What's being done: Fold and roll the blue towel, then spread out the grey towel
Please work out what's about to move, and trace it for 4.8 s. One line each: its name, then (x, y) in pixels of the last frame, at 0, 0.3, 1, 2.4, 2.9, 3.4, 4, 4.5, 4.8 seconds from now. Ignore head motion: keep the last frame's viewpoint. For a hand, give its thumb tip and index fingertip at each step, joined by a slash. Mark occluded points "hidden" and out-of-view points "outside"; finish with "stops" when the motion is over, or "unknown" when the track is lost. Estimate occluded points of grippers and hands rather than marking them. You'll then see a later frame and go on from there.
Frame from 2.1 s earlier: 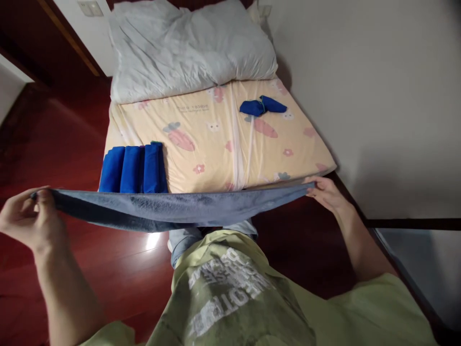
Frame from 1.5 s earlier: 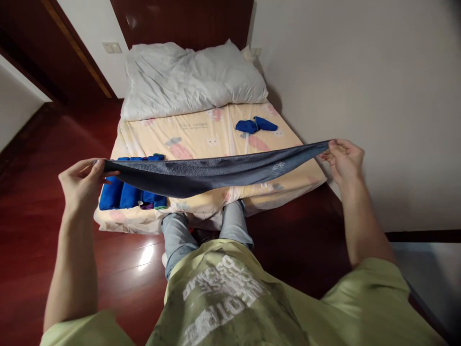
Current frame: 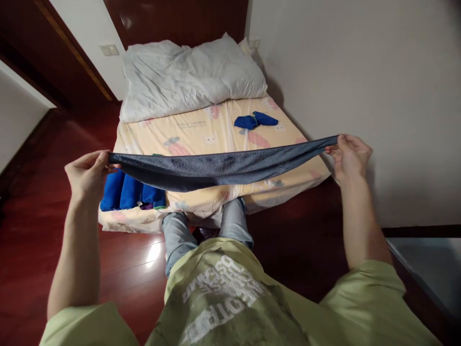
grey towel: (220, 169) (223, 176) (223, 173) (219, 149) (222, 176) (220, 180) (221, 179) (217, 175) (218, 172)
left hand: (112, 153)/(111, 152) (118, 155)/(116, 155) (124, 164)/(120, 160) (162, 177)/(162, 176) (172, 198)/(175, 197) (176, 164)/(175, 162) (176, 161)/(175, 161) (174, 152)/(175, 154) (183, 156)/(180, 151)
right hand: (336, 136)/(339, 137) (343, 142)/(344, 142) (331, 151)/(335, 155) (282, 160)/(285, 157) (278, 178)/(278, 176) (259, 151)/(260, 151) (255, 147)/(259, 147) (255, 142)/(256, 143) (248, 147)/(252, 141)

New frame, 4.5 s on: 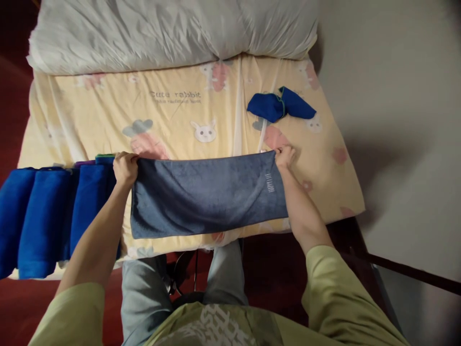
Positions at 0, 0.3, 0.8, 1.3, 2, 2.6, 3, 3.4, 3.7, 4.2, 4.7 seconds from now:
left hand: (138, 155)/(139, 156) (152, 167)/(147, 156) (164, 176)/(155, 163) (155, 229)/(143, 215) (163, 292)/(167, 281) (168, 295)/(171, 284) (180, 283)/(186, 272) (210, 183)/(216, 181) (215, 167)/(217, 164) (215, 156)/(215, 154) (214, 156)/(215, 154)
right hand: (275, 149)/(274, 149) (263, 159)/(270, 149) (261, 158)/(268, 151) (280, 202)/(284, 191) (232, 276)/(229, 262) (222, 240)/(221, 239) (225, 228)/(223, 227) (224, 234)/(223, 232) (224, 233)/(221, 232) (225, 234)/(221, 234) (226, 238)/(220, 238)

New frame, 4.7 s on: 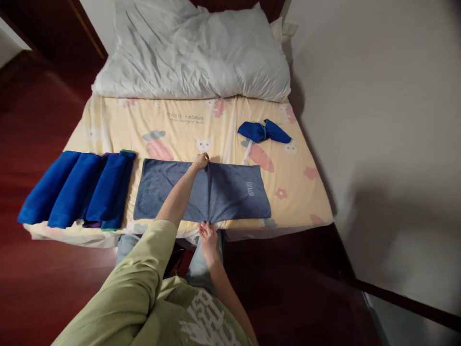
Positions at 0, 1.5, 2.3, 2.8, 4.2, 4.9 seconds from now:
grey towel: (204, 191) (176, 142) (166, 151) (177, 168) (181, 231) (181, 205)

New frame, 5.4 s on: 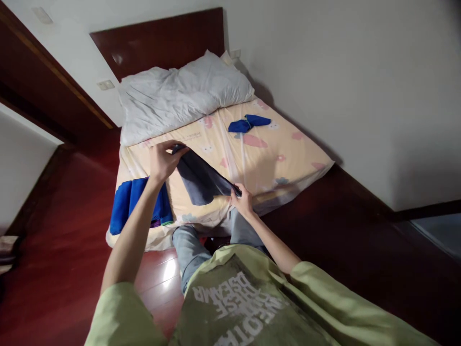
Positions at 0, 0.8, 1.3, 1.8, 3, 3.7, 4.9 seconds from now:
grey towel: (202, 179) (215, 184) (213, 182) (215, 188) (211, 177) (221, 176) (212, 167)
left hand: (187, 148)/(185, 146) (170, 174)/(173, 172) (165, 174)/(167, 171) (165, 182)/(166, 180) (165, 166)/(164, 164) (181, 159)/(177, 155) (122, 152)/(122, 156)
right hand: (232, 190)/(231, 186) (252, 164)/(253, 161) (250, 162)/(252, 158) (250, 166)/(251, 162) (245, 154)/(250, 149) (228, 157)/(235, 149) (295, 122)/(296, 119)

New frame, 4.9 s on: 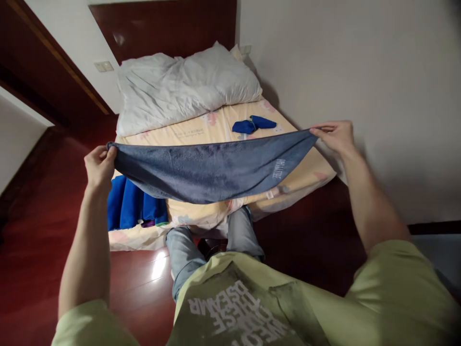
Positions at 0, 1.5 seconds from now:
grey towel: (215, 170) (217, 182)
right hand: (309, 131)/(310, 127) (272, 164)/(273, 165)

